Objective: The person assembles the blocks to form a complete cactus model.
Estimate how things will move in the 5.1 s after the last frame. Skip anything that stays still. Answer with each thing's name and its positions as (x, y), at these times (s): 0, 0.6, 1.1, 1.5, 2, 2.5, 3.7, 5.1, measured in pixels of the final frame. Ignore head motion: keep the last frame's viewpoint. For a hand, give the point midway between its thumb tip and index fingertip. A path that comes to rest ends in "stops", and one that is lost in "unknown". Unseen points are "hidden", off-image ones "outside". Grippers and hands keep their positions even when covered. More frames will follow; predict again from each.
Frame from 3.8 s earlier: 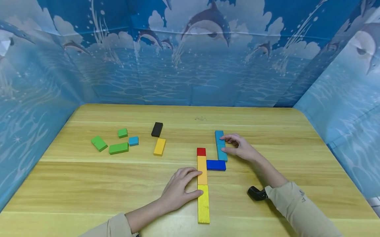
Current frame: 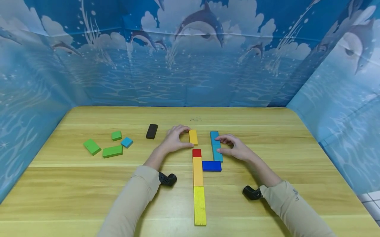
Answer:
black block: (152, 132) (152, 132) (152, 132) (152, 132) (152, 132) (152, 132) (152, 132) (174, 128)
left hand: (198, 137) (199, 136) (200, 139) (201, 140) (201, 141) (200, 138) (156, 130) (179, 127)

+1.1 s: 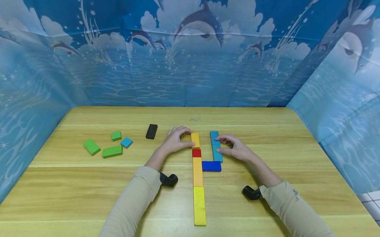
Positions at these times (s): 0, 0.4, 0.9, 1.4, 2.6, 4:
black block: (151, 132) (151, 132) (151, 132) (151, 132) (151, 131) (174, 128)
left hand: (200, 138) (200, 139) (200, 140) (199, 138) (156, 130) (179, 127)

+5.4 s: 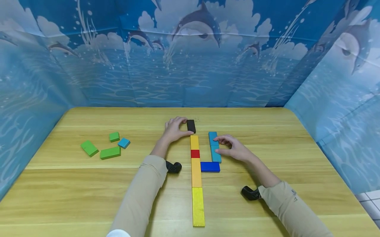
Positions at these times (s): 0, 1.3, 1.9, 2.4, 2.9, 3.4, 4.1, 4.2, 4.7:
left hand: (196, 125) (197, 126) (197, 127) (185, 122) (158, 129) (140, 138) (130, 142) stops

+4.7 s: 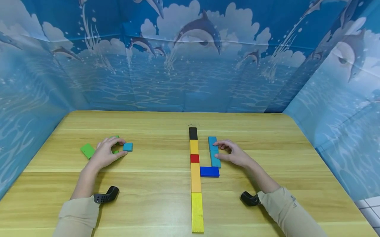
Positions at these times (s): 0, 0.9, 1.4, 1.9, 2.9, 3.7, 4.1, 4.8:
small light blue square block: (128, 147) (150, 136) (169, 128) (180, 125) (189, 123) (191, 124) stops
left hand: (132, 147) (155, 137) (173, 128) (184, 125) (194, 123) (196, 124) (199, 126) (199, 127)

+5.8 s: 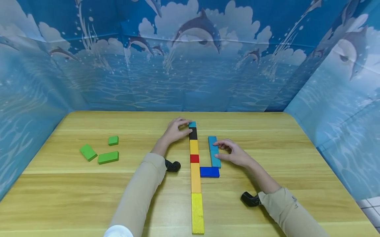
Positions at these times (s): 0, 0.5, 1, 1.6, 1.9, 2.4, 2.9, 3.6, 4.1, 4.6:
green rectangular block: (108, 157) (108, 157) (108, 157) (108, 157) (108, 157) (108, 157) (109, 157) (135, 154) (166, 153) (177, 155)
left hand: (198, 125) (181, 124) (156, 135) (127, 152) (118, 157) (110, 159) (110, 159) (136, 155) (168, 154) (179, 155)

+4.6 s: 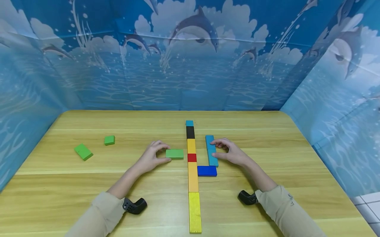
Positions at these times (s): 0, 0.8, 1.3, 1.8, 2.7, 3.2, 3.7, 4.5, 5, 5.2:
green rectangular block: (84, 152) (84, 152) (84, 152) (84, 152) (84, 152) (84, 154) (88, 148) (146, 136) (167, 139) (168, 138)
left hand: (177, 155) (181, 154) (181, 154) (137, 144) (88, 149) (86, 153) (92, 148) (150, 137) (170, 138) (172, 138)

